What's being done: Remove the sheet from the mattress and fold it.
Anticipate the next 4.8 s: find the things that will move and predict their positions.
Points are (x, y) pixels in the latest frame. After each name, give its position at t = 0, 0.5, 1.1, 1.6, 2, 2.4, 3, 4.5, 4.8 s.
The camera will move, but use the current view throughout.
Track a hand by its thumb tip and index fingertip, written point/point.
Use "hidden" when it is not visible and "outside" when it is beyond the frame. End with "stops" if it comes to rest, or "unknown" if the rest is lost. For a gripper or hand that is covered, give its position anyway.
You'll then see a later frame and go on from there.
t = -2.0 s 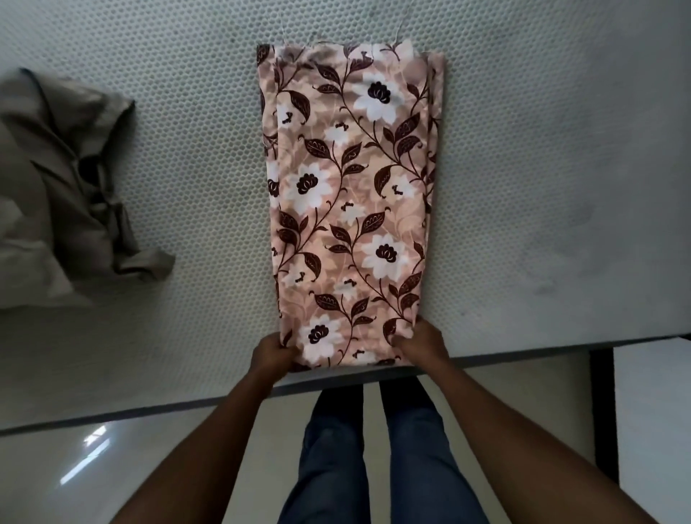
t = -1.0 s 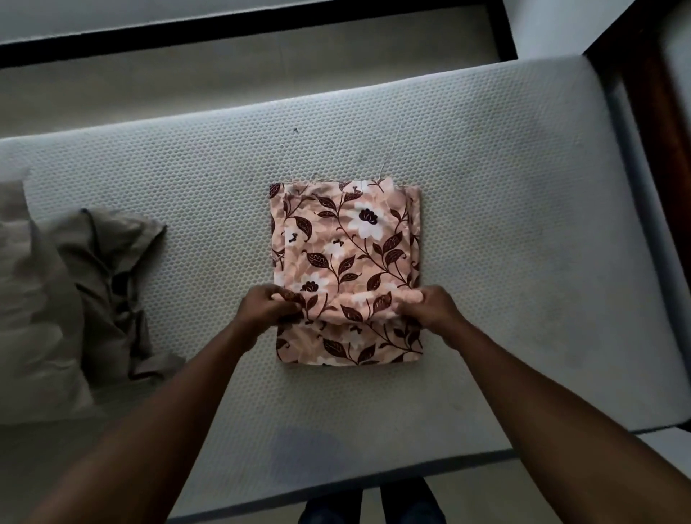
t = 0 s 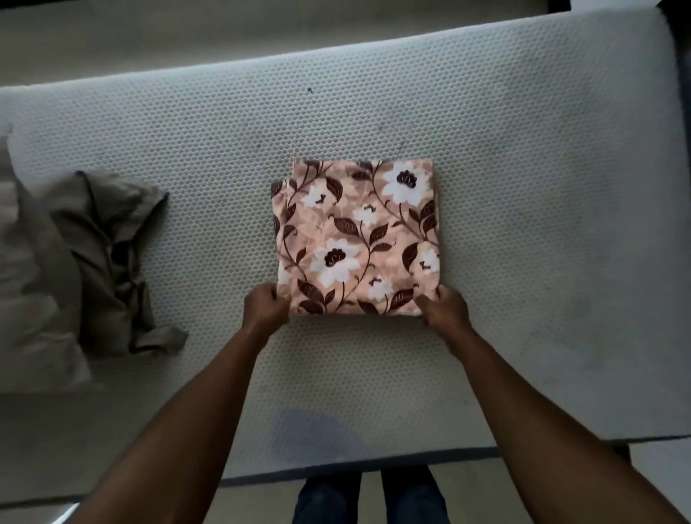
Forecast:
pink floral sheet: (357, 238) (356, 314) (355, 310) (373, 157) (373, 341) (372, 332) (365, 343) (373, 346) (385, 443)
left hand: (286, 294)/(287, 304) (293, 299)/(284, 298) (301, 295)/(301, 303) (278, 163)/(292, 173) (306, 346)/(310, 360) (295, 315)/(302, 329) (342, 329)/(327, 296) (327, 320)/(330, 338) (335, 374)/(326, 386)
right hand: (415, 299)/(422, 300) (420, 305)/(434, 304) (398, 303)/(407, 298) (454, 167)/(455, 190) (426, 354)/(426, 368) (446, 320)/(435, 333) (395, 321)/(407, 287) (406, 355)/(423, 307) (409, 448)/(386, 319)

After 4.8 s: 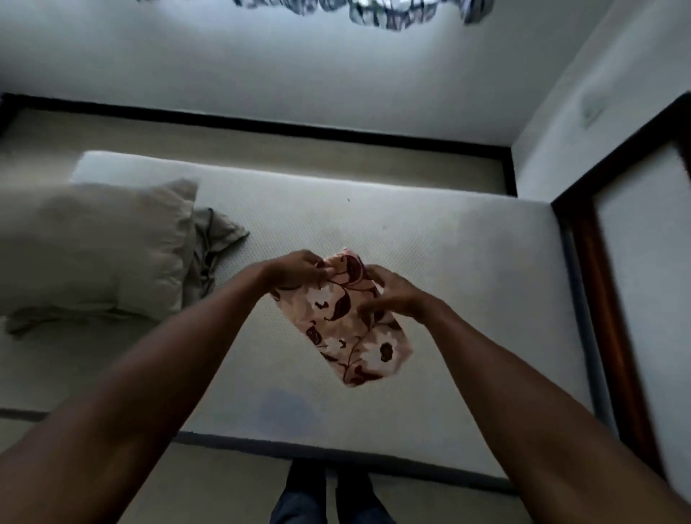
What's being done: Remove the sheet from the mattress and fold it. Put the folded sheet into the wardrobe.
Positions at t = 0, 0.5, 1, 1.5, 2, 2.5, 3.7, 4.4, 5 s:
pink floral sheet: (345, 319) (240, 322) outside outside outside outside outside outside outside
left hand: (334, 271)/(328, 284) (120, 175)/(136, 198) outside outside outside outside outside outside outside
right hand: (355, 312)/(358, 275) (228, 287)/(234, 275) outside outside outside outside outside outside outside

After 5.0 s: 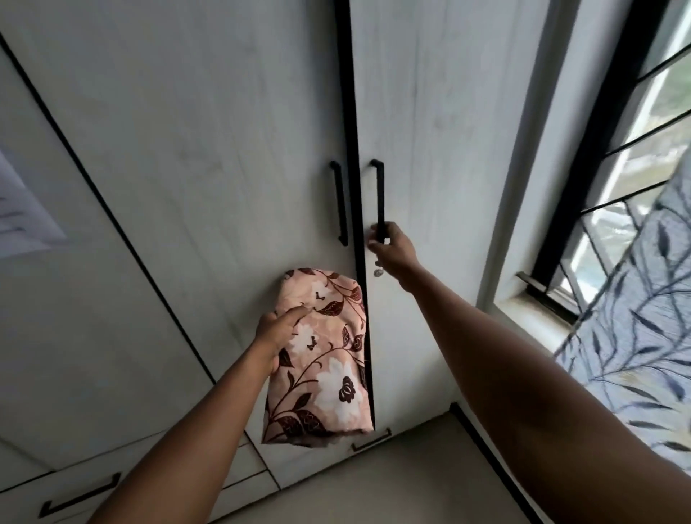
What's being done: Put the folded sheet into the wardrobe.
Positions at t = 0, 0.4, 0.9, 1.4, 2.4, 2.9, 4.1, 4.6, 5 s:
pink floral sheet: (320, 359) (352, 366) (418, 369) (469, 352) (408, 199) (402, 189) (438, 195) (438, 195) hidden
pale wardrobe door with black handle: (432, 205) (488, 204) (574, 196) (615, 205) (561, 139) (561, 139) (624, 171) (571, 188) (460, 177)
left hand: (316, 307)/(304, 320) (342, 310)/(335, 322) (397, 312)/(386, 326) (447, 299)/(434, 306) (412, 206)/(391, 196) (412, 219)/(390, 200) (507, 278)/(483, 244) (472, 284)/(446, 254) (399, 258)/(386, 239)
right hand: (373, 244)/(372, 231) (419, 273)/(451, 259) (600, 289)/(618, 275) (608, 307)/(624, 299) (417, 198)/(425, 189) (417, 196)/(421, 192) (686, 270)/outside (554, 280)/(595, 260) (451, 246)/(457, 238)

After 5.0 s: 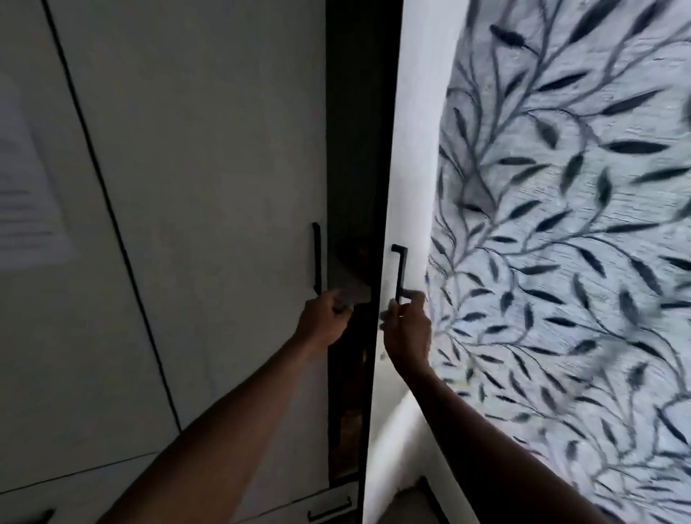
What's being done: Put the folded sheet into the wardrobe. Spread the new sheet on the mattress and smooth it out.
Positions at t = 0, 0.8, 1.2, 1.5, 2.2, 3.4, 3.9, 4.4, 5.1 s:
pale wardrobe door with black handle: (410, 248) (401, 248) (396, 248) (389, 261) (389, 261) hidden hidden hidden hidden
left hand: (351, 307)/(343, 291) (332, 266)/(317, 281) (327, 270)/(322, 285) (352, 311)/(341, 324) (427, 480)/(440, 461) unknown
right hand: (392, 302)/(398, 296) (342, 269)/(350, 277) (339, 265)/(344, 272) (356, 292)/(361, 301) (428, 493)/(467, 508) unknown

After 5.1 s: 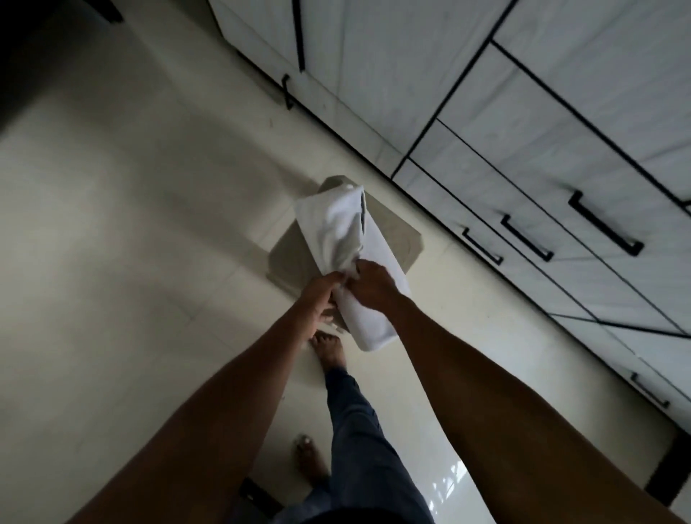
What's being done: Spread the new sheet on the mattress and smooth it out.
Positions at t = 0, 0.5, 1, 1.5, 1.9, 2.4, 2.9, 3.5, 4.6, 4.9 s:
plain off-white sheet: (351, 263) (67, 315) outside outside hidden hidden hidden hidden hidden hidden
left hand: (347, 272)/(343, 283) outside unknown
right hand: (346, 279)/(355, 270) outside unknown

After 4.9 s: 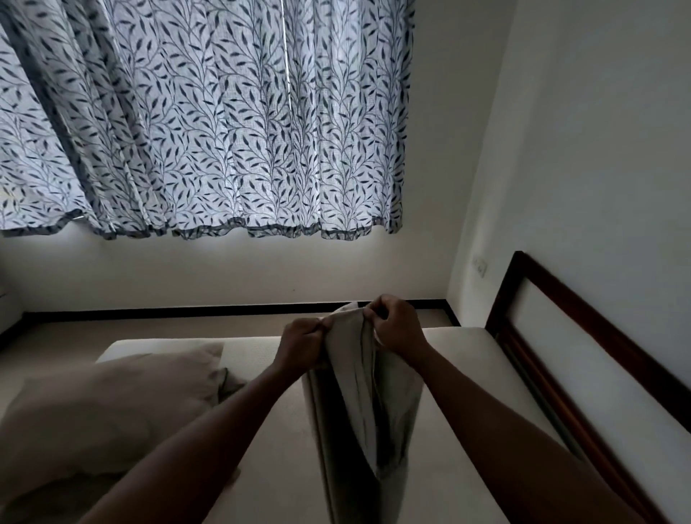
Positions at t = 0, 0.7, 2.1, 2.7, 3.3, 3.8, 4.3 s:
plain off-white sheet: (362, 411) (318, 392) (319, 412) (309, 414) (326, 409) (336, 391) (327, 406)
left hand: (326, 327)/(324, 346) (307, 291)/(302, 308) (315, 288)/(309, 292) (322, 299)/(307, 312) (261, 314)/(255, 328) (257, 338)/(258, 337) (245, 326)/(255, 326)
right hand: (363, 313)/(367, 316) (348, 276)/(351, 294) (400, 284)/(409, 303) (341, 327)/(340, 334) (337, 327)/(342, 339) (363, 237)/(366, 252) (354, 264)/(361, 282)

